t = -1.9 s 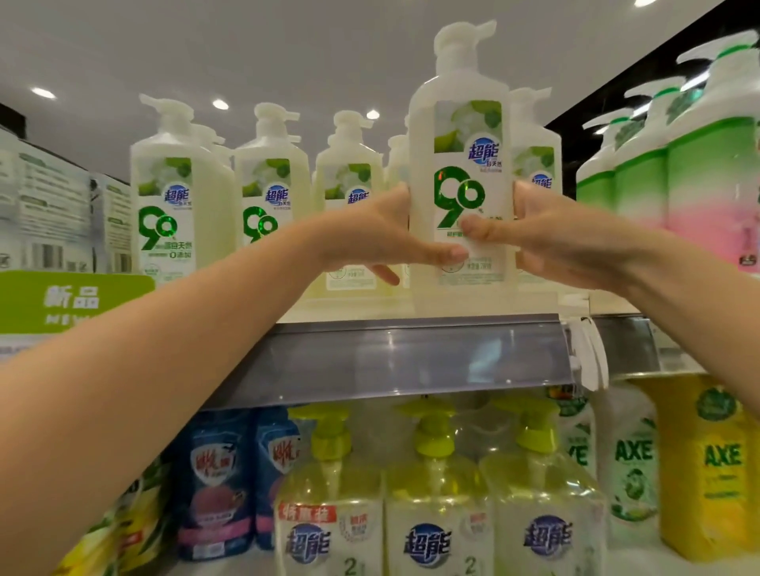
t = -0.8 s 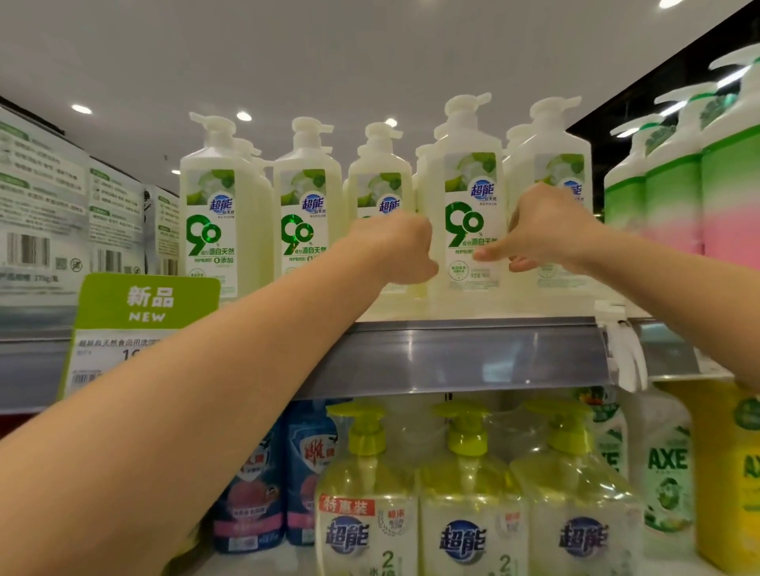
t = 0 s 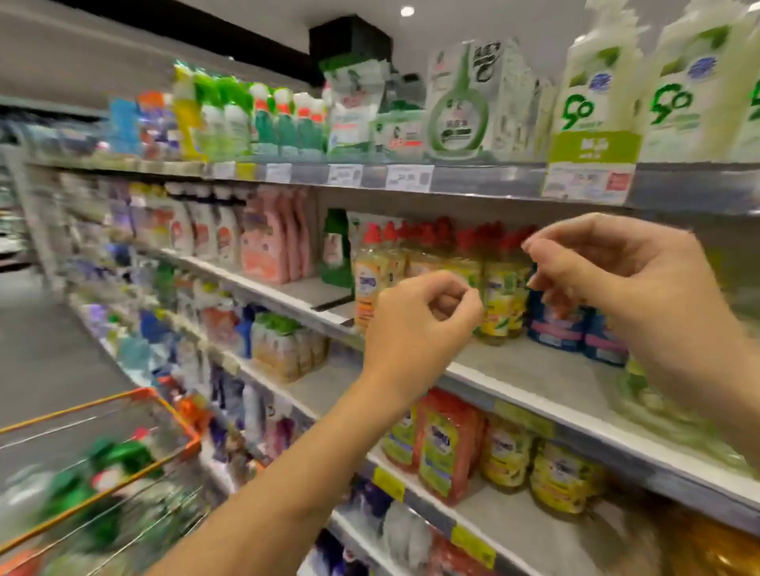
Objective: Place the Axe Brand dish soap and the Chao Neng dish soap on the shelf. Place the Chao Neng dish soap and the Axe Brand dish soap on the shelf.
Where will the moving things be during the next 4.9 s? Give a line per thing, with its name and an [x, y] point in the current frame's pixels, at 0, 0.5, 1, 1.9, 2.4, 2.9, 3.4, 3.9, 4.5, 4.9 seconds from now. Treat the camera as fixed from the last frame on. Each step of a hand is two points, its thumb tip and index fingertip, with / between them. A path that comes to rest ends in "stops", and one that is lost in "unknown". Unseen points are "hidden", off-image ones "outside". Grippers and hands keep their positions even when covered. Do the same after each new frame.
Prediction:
white Chao Neng pump bottle: hidden outside outside outside outside outside outside [184, 507] [689, 433] outside
left hand: [475, 294]/[474, 318] outside outside outside outside outside outside [153, 486]/[197, 466] [746, 441]/[654, 372] outside
right hand: [535, 252]/[523, 253] outside outside outside outside outside outside [173, 500]/[192, 459] outside/[707, 365] outside

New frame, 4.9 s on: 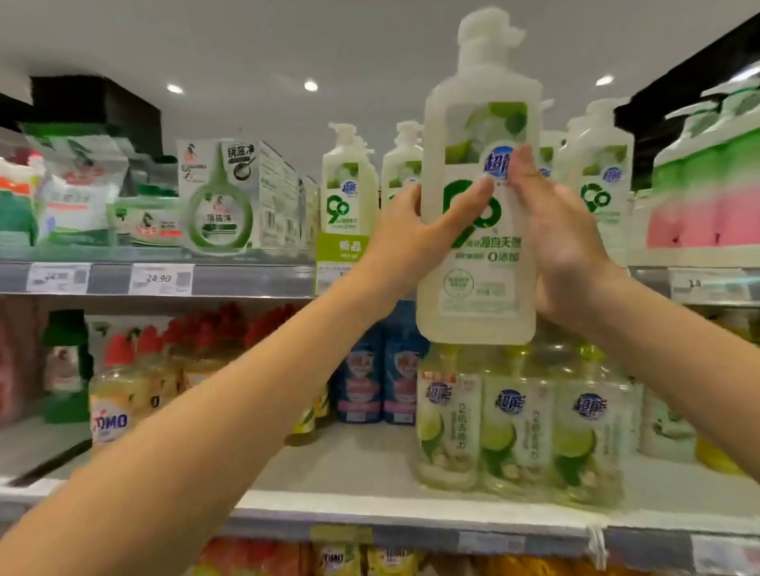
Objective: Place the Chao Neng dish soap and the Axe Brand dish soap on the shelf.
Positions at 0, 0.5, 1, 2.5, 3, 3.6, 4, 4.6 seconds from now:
white Chao Neng pump bottle: [480, 196] [472, 172] [467, 182] [454, 192] stops
left hand: [483, 188]/[467, 198] [487, 166]/[479, 173] [483, 190]/[475, 184] [439, 202]/[433, 203] [381, 207]/[386, 226] unknown
right hand: [514, 149]/[468, 171] [493, 137]/[480, 158] [473, 193]/[463, 183] [458, 231]/[464, 223] [443, 235]/[435, 256] outside unknown

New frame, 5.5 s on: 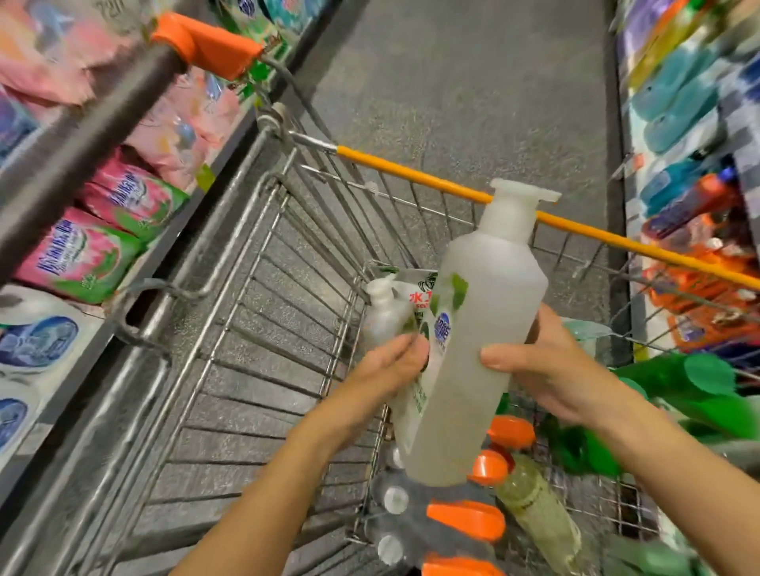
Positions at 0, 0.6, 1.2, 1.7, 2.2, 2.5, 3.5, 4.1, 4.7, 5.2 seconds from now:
white Chao Neng pump bottle: [469, 344] [432, 367] hidden hidden hidden hidden hidden hidden hidden hidden
left hand: [436, 329]/[441, 336] [432, 349]/[429, 347] unknown
right hand: [493, 383]/[462, 301] [438, 371]/[439, 344] unknown

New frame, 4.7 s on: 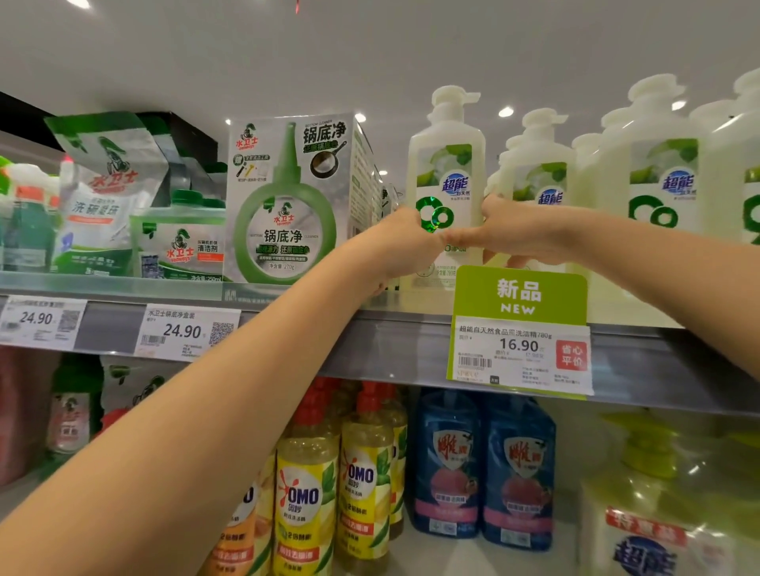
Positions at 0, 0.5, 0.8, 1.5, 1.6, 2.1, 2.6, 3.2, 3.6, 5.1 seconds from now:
white Chao Neng pump bottle: [445, 196] [476, 198] stops
left hand: [444, 229]/[435, 227] [500, 131]/[492, 151] unknown
right hand: [436, 235]/[459, 224] [555, 189]/[545, 210] unknown

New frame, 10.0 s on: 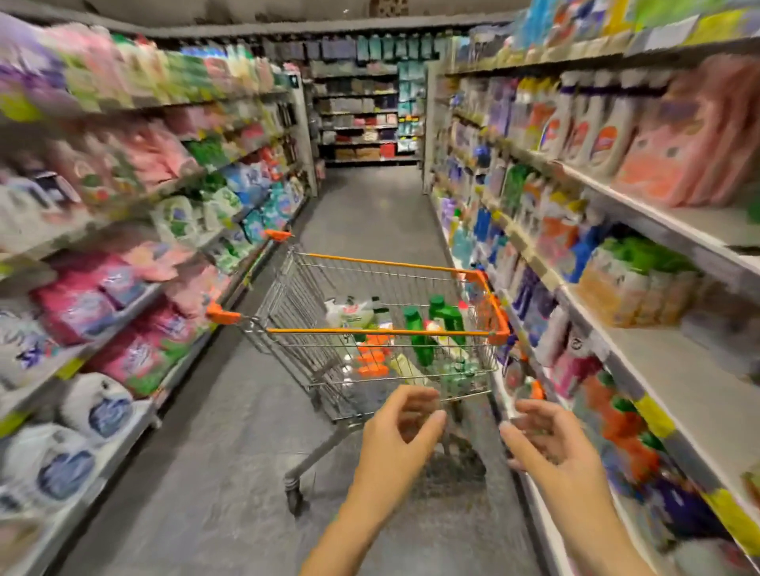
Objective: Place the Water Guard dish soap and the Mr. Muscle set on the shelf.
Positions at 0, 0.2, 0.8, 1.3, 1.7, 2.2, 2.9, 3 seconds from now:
green Water Guard jug with handle: [419, 337] [419, 337] [419, 337] [419, 337] [408, 330] [403, 278] [465, 261] [464, 262]
left hand: [441, 415]/[441, 399] [399, 343]/[398, 330] [372, 297]/[371, 301] [364, 311]/[377, 322] [383, 313]/[379, 310] [398, 279]/[396, 276] [454, 244]/[458, 245] [455, 244]/[459, 243]
right hand: [494, 423]/[508, 409] [455, 344]/[459, 332] [407, 310]/[417, 314] [402, 342]/[413, 345] [399, 325]/[407, 324] [397, 249]/[401, 259] [452, 247]/[472, 236] [454, 248]/[473, 237]

